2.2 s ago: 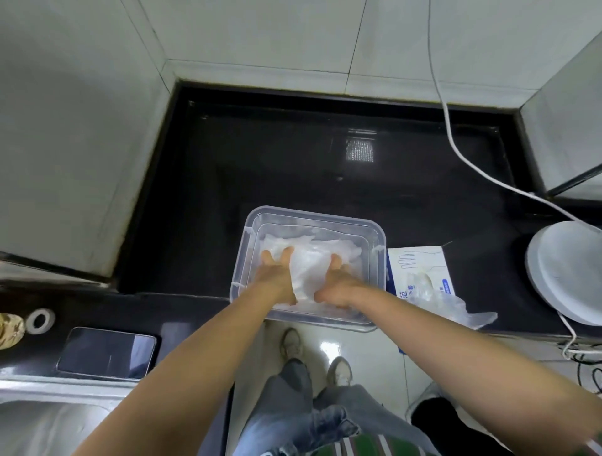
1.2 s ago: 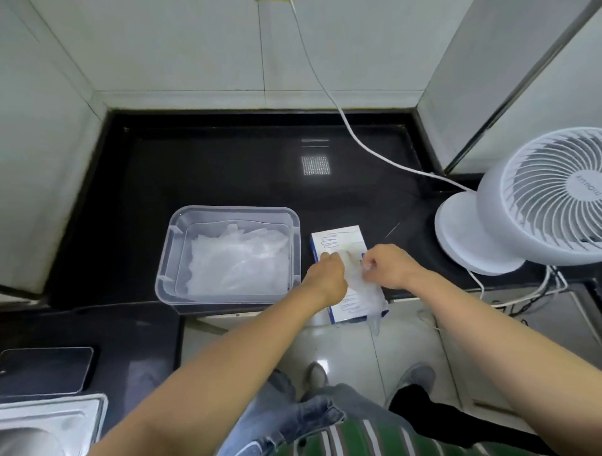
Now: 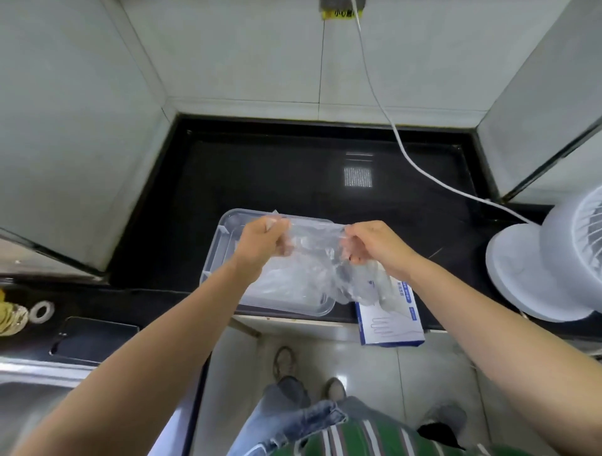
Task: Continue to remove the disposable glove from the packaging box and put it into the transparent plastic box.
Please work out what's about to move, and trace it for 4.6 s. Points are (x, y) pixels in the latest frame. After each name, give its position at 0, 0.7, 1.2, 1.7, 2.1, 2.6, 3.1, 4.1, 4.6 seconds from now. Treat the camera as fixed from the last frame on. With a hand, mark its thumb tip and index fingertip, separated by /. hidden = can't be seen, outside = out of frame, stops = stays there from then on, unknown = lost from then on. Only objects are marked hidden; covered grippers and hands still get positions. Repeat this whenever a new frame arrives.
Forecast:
white and blue glove packaging box: (388, 306) (388, 306) (388, 306) (388, 306) (388, 306) (379, 293) (379, 296) (373, 292) (373, 293)
clear disposable glove: (320, 259) (276, 262) (274, 268) (276, 266) (289, 273) stops
clear disposable glove: hidden hidden hidden hidden hidden hidden (382, 288) (385, 278) (410, 244)
left hand: (284, 221)/(290, 233) (248, 248)/(246, 223) (266, 293)/(265, 251) (269, 299)/(269, 244) (280, 245)/(282, 247) (381, 304)/(377, 279) (385, 316)/(373, 272) (377, 313)/(362, 267) (377, 314)/(363, 268)
right hand: (346, 230)/(343, 249) (291, 282)/(282, 254) (287, 294)/(276, 249) (295, 301)/(294, 249) (328, 229)/(322, 234) (386, 292)/(378, 274) (392, 289)/(385, 291) (394, 280)/(403, 288) (429, 240)/(432, 245)

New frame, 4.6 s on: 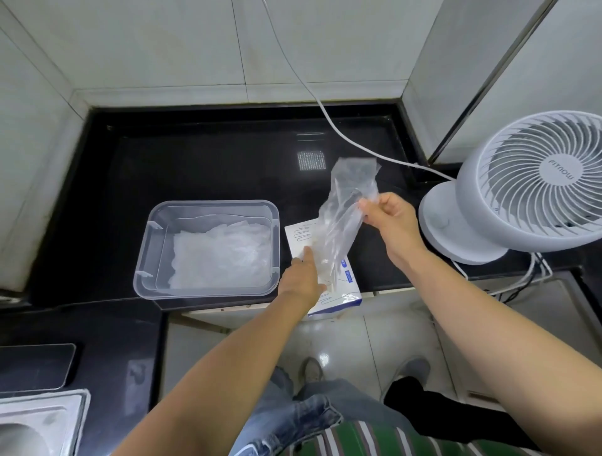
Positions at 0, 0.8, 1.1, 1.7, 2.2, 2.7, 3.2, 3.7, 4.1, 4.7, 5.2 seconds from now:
clear disposable glove: (342, 212) (268, 219) (217, 208) (199, 246) (217, 258) (211, 247) (205, 260) (205, 260) (205, 260) (205, 260) hidden
clear disposable glove: hidden (344, 255) (344, 255) (344, 255) (344, 255) (344, 255) (340, 254) (343, 219) (312, 222) (254, 233) (239, 258)
left hand: (324, 284)/(307, 244) (260, 191)/(264, 200) (205, 193)/(221, 198) (192, 240)/(185, 220) (217, 272)/(212, 236) (221, 279)/(214, 236) (299, 226)/(300, 226) (320, 280)/(314, 259) (265, 202)/(295, 215) (220, 223)/(230, 223) (193, 234)/(207, 225)
right hand: (357, 205)/(362, 209) (281, 215)/(285, 222) (267, 202)/(279, 188) (225, 264)/(218, 233) (226, 248)/(223, 244) (227, 252)/(237, 236) (324, 231)/(338, 229) (365, 214)/(352, 213) (344, 228)/(340, 216) (266, 221)/(265, 194) (234, 194)/(218, 177)

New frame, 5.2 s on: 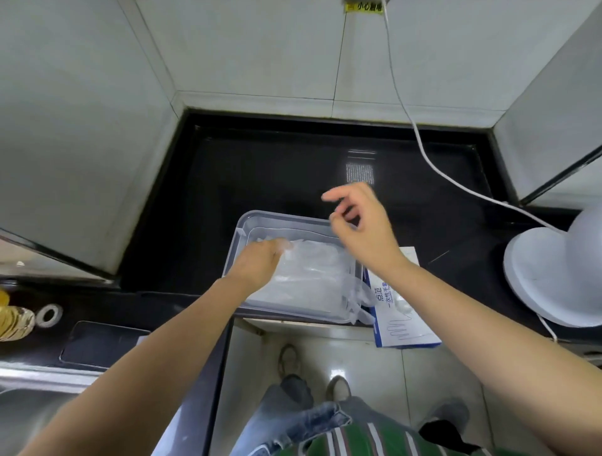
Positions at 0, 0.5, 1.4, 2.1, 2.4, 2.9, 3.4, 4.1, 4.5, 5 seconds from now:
clear disposable glove: (312, 275) (303, 265) (298, 274) (293, 281) (293, 281) (293, 281) (293, 281) (293, 281) (293, 281) hidden
clear disposable glove: hidden hidden hidden hidden (398, 293) (410, 285) (422, 259) (352, 279) (325, 273) (303, 273)
left hand: (276, 246)/(287, 239) (272, 255)/(284, 238) (276, 300)/(285, 249) (393, 269)/(396, 268) (394, 315)/(390, 286) (395, 320)/(387, 287) (395, 253)/(405, 260) (345, 261)/(343, 262) (305, 236)/(303, 252) (265, 238)/(263, 241)
right hand: (334, 218)/(323, 200) (305, 298)/(290, 257) (313, 275)/(330, 254) (403, 294)/(397, 290) (406, 294)/(392, 284) (416, 271)/(414, 276) (437, 265)/(436, 255) (358, 270)/(348, 229) (337, 274)/(332, 269) (317, 218)/(307, 205)

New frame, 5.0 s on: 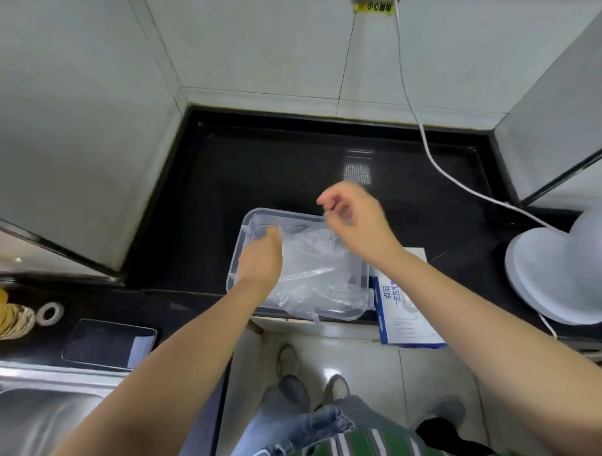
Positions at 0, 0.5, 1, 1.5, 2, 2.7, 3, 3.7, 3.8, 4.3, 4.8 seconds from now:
clear disposable glove: hidden hidden hidden hidden hidden hidden (404, 293) (436, 266) (438, 265) (430, 277) (420, 276)
clear disposable glove: hidden hidden hidden hidden hidden hidden hidden hidden hidden (435, 302) (422, 294)
left hand: (273, 236)/(271, 238) (277, 249)/(290, 231) (288, 292)/(287, 253) (286, 297)/(287, 252) (289, 284)/(281, 246) (402, 305)/(396, 284) (405, 314)/(393, 270) (407, 310)/(391, 272) (407, 310)/(390, 275) (419, 255)/(420, 271) (421, 258)/(413, 262)
right hand: (329, 215)/(319, 203) (311, 289)/(303, 251) (309, 301)/(308, 306) (308, 269)/(323, 252) (310, 264)/(312, 250) (406, 291)/(398, 281) (414, 294)/(405, 298) (468, 242)/(466, 243) (466, 245)/(466, 243) (444, 263)/(441, 260) (441, 267)/(437, 264)

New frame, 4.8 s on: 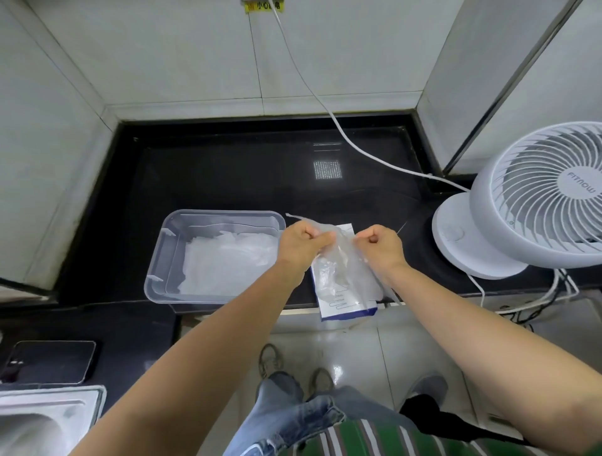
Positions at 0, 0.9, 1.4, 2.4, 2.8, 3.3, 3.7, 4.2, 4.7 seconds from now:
clear disposable glove: (337, 252) (180, 253) (68, 239) (152, 237) (173, 235) (183, 235) (177, 237) (187, 250) (164, 287)
clear disposable glove: (365, 273) (339, 269) (342, 260) (342, 260) (342, 260) (342, 260) (342, 260) (342, 260) (337, 265)
left hand: (331, 235)/(322, 239) (236, 227)/(249, 223) (200, 227)/(213, 222) (190, 255)/(187, 224) (212, 268)/(214, 254) (219, 294)/(219, 254) (227, 295)/(218, 246) (226, 278)/(212, 244) (293, 256)/(275, 254)
right hand: (360, 241)/(355, 239) (324, 222)/(324, 227) (238, 221)/(247, 225) (232, 283)/(221, 257) (236, 292)/(226, 261) (239, 287)/(243, 291) (247, 263)/(259, 246) (235, 250)/(236, 256) (322, 290)/(337, 268)

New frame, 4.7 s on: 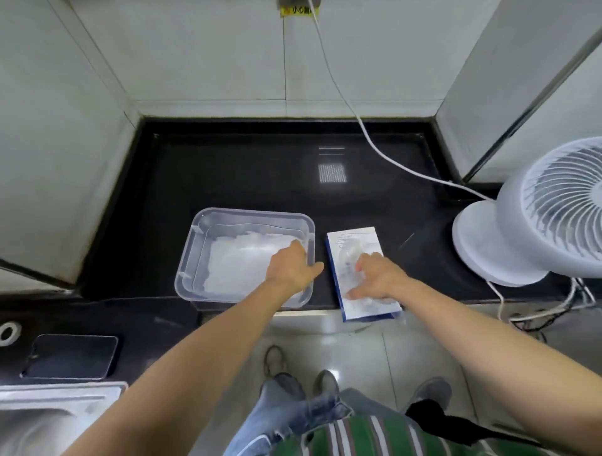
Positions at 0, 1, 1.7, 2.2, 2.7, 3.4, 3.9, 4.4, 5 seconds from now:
white and blue glove packaging box: (361, 274) (361, 274) (361, 274) (361, 274) (361, 274) (361, 274) (361, 274) (361, 274) (363, 289)
clear disposable glove: (357, 268) (297, 254) (271, 262) (270, 264) (272, 277) (268, 270) (253, 264) stops
left hand: (321, 258)/(301, 255) (267, 227)/(272, 237) (233, 254)/(234, 231) (253, 281)/(250, 257) (263, 298)/(253, 249) (264, 294)/(250, 249) (314, 254)/(298, 268) (330, 258)/(310, 254) (362, 297)/(354, 270)
right hand: (348, 292)/(360, 270) (310, 225)/(319, 239) (272, 290)/(261, 276) (273, 282)/(265, 267) (262, 257)/(259, 258) (274, 264)/(286, 246) (362, 253)/(361, 262) (363, 260)/(365, 274) (382, 265)/(375, 265)

